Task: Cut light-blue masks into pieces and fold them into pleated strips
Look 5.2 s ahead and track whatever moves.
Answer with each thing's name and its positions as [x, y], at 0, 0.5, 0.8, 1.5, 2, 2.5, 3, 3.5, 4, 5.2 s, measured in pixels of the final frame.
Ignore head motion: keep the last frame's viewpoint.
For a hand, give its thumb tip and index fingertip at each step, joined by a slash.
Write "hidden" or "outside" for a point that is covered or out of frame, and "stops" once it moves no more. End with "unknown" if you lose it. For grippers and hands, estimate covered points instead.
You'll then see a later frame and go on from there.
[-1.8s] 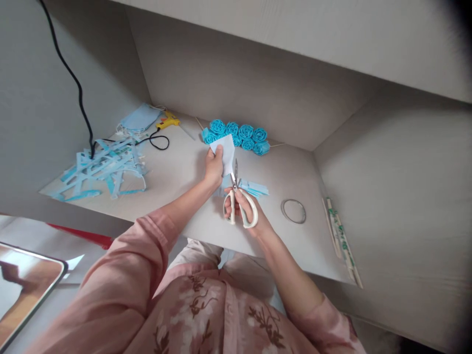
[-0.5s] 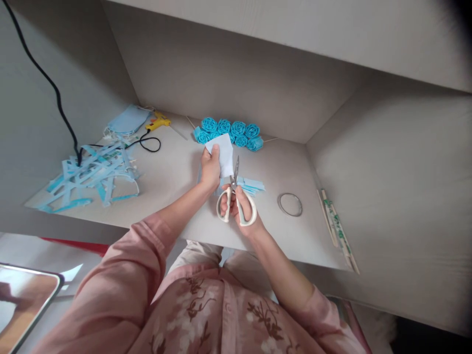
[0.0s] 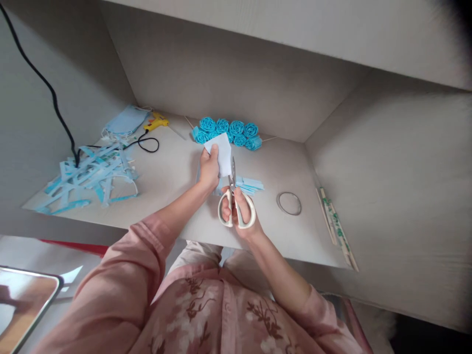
white-handled scissors: [235, 195] [233, 196] [232, 196] [237, 189] [237, 191] [236, 191] [236, 193] [241, 187] stops
white and blue mask piece: [221, 153] [221, 153] [219, 152] [225, 155] [225, 155] [225, 155] [223, 154] [229, 158] [228, 158] [232, 159]
left hand: [215, 142]/[218, 144] [216, 142]/[219, 147] [214, 142]/[216, 145] [220, 144]/[222, 146] [220, 146]/[222, 148] [222, 144]/[224, 150] [226, 144]/[224, 149] [232, 148]/[230, 151] stops
right hand: [237, 187]/[222, 191] [233, 188]/[221, 192] [236, 189]/[223, 186] [240, 181]/[230, 177] [239, 183]/[232, 174] [236, 184]/[234, 174] [239, 186]/[231, 177] [245, 180]/[238, 170] [244, 179]/[238, 169] [246, 178]/[235, 171]

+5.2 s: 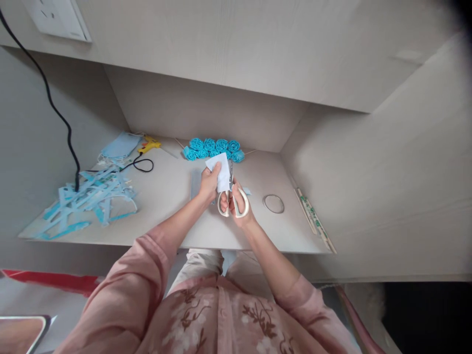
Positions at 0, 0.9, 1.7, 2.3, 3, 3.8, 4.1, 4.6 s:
right hand: [234, 184]/[224, 179] [232, 187]/[233, 176] [239, 183]/[229, 174] [239, 178]/[231, 170] [236, 178]/[227, 171] [237, 178]/[225, 177] [237, 179]/[224, 175] [238, 178]/[227, 171]

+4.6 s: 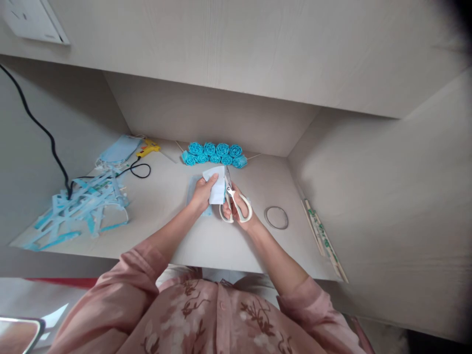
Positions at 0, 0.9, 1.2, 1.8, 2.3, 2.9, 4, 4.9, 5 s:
white-handled scissors: [232, 196] [234, 196] [236, 196] [237, 195] [263, 183] [279, 209] stops
white and blue mask piece: [217, 184] [218, 186] [221, 188] [221, 188] [217, 185] [226, 192] [234, 183] [254, 175] [250, 177]
left hand: [219, 174]/[218, 177] [222, 176]/[219, 179] [227, 180]/[224, 185] [225, 178]/[223, 182] [221, 175]/[219, 175] [230, 183]/[228, 180] [225, 180]/[218, 183] [191, 152]/[194, 161] [194, 159]/[194, 165]
right hand: [235, 192]/[225, 181] [236, 191]/[226, 180] [238, 190]/[229, 179] [238, 192]/[230, 179] [254, 182]/[264, 171] [241, 190]/[239, 170] [245, 181]/[244, 180] [261, 175]/[260, 177] [257, 176]/[257, 177]

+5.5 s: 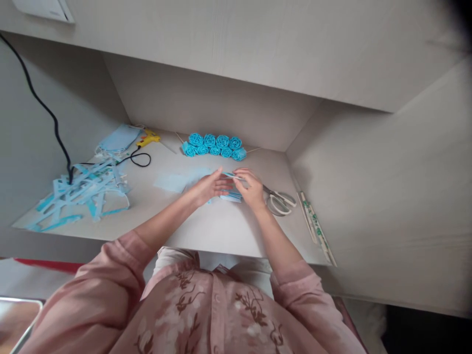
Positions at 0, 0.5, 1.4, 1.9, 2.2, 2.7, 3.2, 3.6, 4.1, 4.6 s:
white and blue mask piece: [234, 177] [223, 177] [228, 182] [229, 177] [229, 178] [229, 180] [227, 176] [228, 177] [231, 179] [230, 180]
left hand: [226, 168]/[229, 178] [221, 169]/[220, 176] [230, 179]/[227, 182] [225, 173]/[225, 177] [225, 174]/[227, 177] [226, 178]/[226, 180] [224, 174]/[222, 174] [223, 172]/[222, 174] [226, 177]/[225, 179] [227, 175]/[224, 179]
right hand: [235, 179]/[232, 178] [227, 183]/[223, 181] [232, 179]/[231, 171] [236, 175]/[236, 182] [238, 173]/[240, 184] [229, 180]/[230, 181] [234, 177]/[237, 180] [234, 177]/[234, 178] [228, 181]/[229, 182] [229, 181]/[229, 183]

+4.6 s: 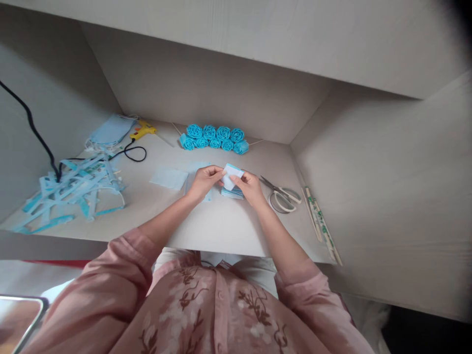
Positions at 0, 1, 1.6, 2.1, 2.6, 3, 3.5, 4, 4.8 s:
white-handled scissors: [280, 195] [280, 195] [280, 195] [280, 195] [280, 195] [280, 195] [280, 195] [279, 195] [249, 179]
white and blue mask piece: [232, 176] [231, 176] [228, 179] [226, 175] [226, 173] [222, 171] [226, 180] [215, 166] [206, 159]
left hand: [228, 172]/[225, 175] [229, 174]/[224, 178] [227, 172]/[219, 180] [225, 169]/[223, 172] [225, 168]/[222, 172] [222, 166]/[220, 169] [232, 179]/[226, 176] [219, 164]/[216, 162] [208, 159]/[209, 158]
right hand: [231, 177]/[231, 179] [232, 175]/[232, 177] [230, 177]/[235, 185] [232, 176]/[232, 172] [229, 179]/[231, 172] [229, 179]/[230, 168] [234, 173]/[235, 179] [284, 199]/[280, 190] [250, 169]/[236, 174]

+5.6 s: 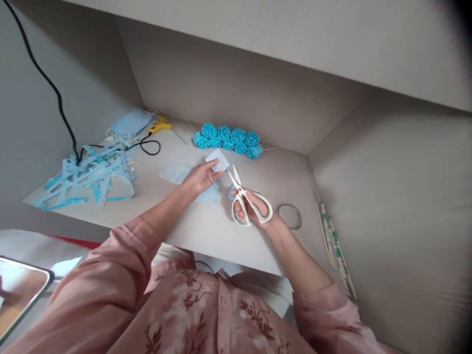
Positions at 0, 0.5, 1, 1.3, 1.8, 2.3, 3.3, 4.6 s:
white-handled scissors: [246, 199] [246, 198] [246, 197] [247, 200] [247, 200] [244, 201] [245, 201] [288, 181]
white and blue mask piece: [218, 161] [224, 167] [227, 167] [228, 167] [226, 166] [224, 166] [228, 173] [227, 172]
left hand: [218, 160]/[220, 160] [227, 166]/[228, 165] [231, 166]/[230, 164] [230, 166]/[231, 163] [229, 162]/[230, 163] [229, 162]/[229, 164] [236, 172]/[234, 173] [234, 171]/[231, 171]
right hand: [246, 190]/[232, 194] [246, 190]/[233, 193] [254, 188]/[235, 190] [259, 187]/[238, 191] [251, 182]/[236, 191] [253, 190]/[231, 186] [248, 191]/[241, 174] [280, 182]/[296, 167]

